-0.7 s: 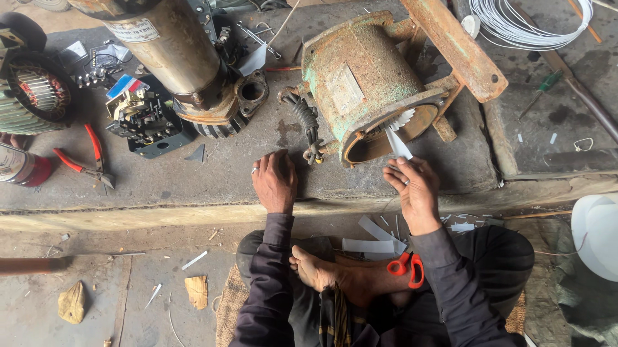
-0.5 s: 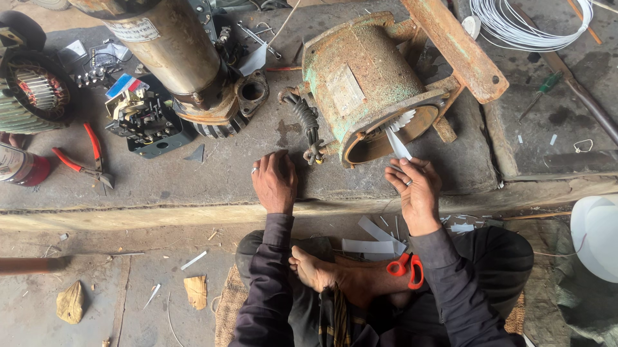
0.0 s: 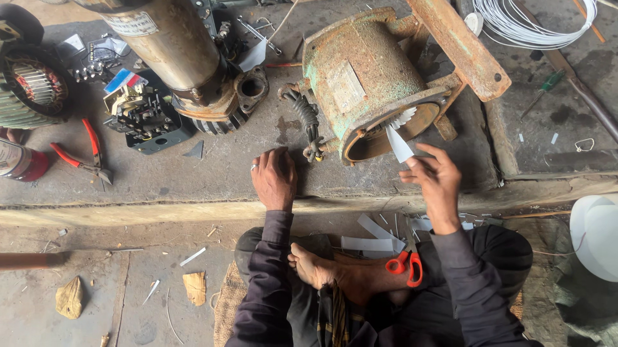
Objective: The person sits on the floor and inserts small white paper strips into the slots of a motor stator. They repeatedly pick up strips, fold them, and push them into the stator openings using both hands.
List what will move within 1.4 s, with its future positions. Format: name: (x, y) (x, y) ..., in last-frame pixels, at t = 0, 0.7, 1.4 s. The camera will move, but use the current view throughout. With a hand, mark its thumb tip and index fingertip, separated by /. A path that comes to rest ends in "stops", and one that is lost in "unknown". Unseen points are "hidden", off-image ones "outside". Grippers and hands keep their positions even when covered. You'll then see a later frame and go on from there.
right hand: (412, 161)/(416, 147) (404, 151)/(403, 145) (402, 142)/(399, 137)

